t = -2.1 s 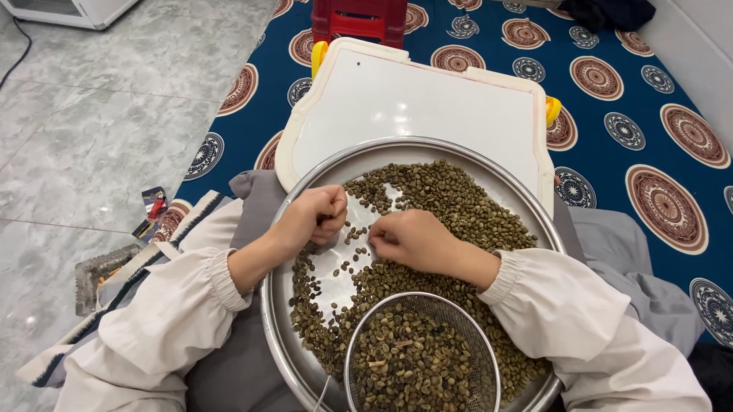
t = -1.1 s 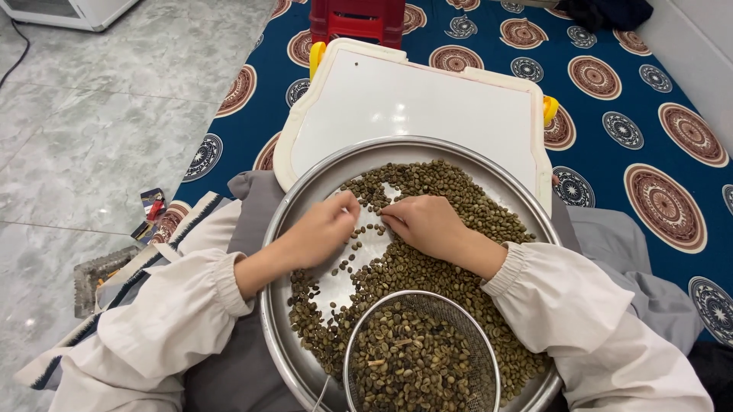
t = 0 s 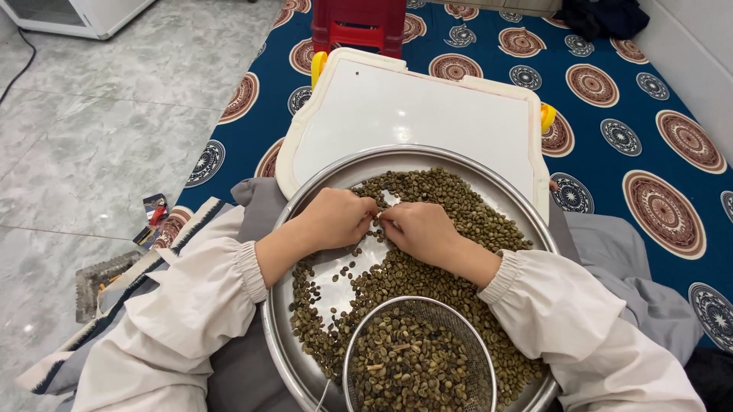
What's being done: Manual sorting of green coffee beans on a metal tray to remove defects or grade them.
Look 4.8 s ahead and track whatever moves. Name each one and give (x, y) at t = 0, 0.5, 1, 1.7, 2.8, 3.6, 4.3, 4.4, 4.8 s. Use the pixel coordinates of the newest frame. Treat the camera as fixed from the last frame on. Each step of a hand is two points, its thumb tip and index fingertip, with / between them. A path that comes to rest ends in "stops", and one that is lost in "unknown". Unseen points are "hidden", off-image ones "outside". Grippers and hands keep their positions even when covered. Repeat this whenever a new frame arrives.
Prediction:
left hand: (365, 219)/(365, 214) (367, 219)/(365, 213) (357, 180)/(359, 179) (357, 211)/(362, 207) (359, 205)/(364, 204) (364, 188)/(362, 188) (361, 203)/(366, 202) (365, 204)/(366, 201) (369, 191)/(368, 187)
right hand: (388, 222)/(383, 218) (387, 228)/(383, 224) (379, 230)/(376, 228) (394, 210)/(381, 203) (393, 201)/(385, 196) (389, 185)/(383, 186) (387, 201)/(378, 194) (385, 200)/(379, 196) (390, 185)/(389, 190)

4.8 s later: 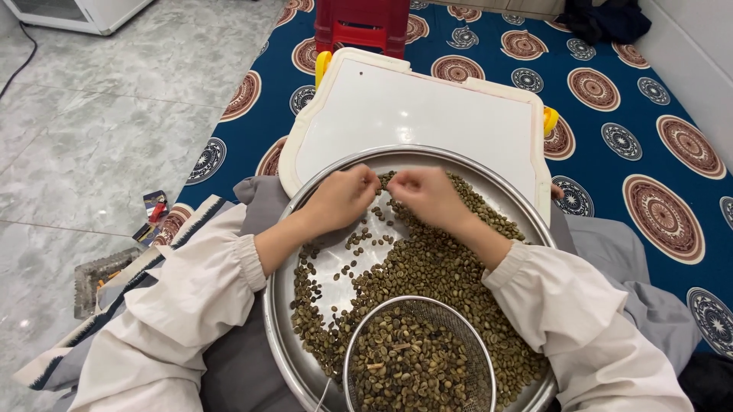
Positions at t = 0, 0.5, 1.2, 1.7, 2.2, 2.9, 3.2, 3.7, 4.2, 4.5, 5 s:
left hand: (373, 190)/(372, 186) (367, 191)/(374, 198) (381, 198)/(379, 192) (370, 180)/(370, 189) (373, 204)/(375, 201) (372, 191)/(372, 200) (378, 199)/(378, 190) (385, 196)/(384, 192) (354, 175)/(356, 188) (355, 193)/(358, 200) (364, 201)/(367, 197)
right hand: (394, 184)/(393, 189) (412, 186)/(403, 190) (399, 197)/(401, 196) (420, 177)/(414, 184) (397, 197)/(399, 193) (398, 214)/(393, 210) (396, 218)/(397, 217) (427, 180)/(420, 183) (401, 198)/(391, 194) (393, 198)/(389, 195) (396, 200)/(389, 202)

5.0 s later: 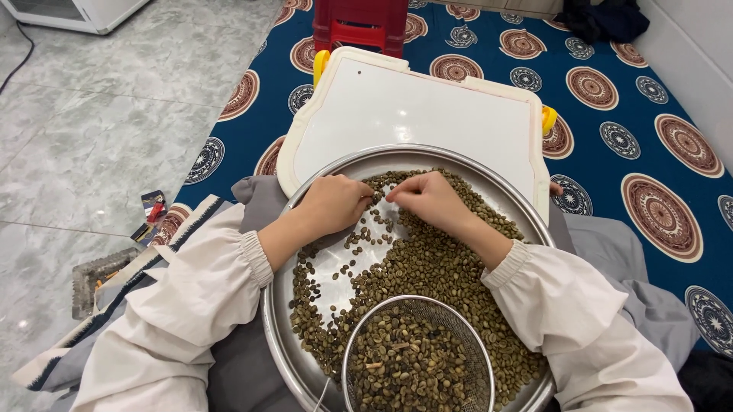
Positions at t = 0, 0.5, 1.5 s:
right hand: (396, 198)/(388, 200) (388, 203)/(387, 199) (385, 212)/(382, 207)

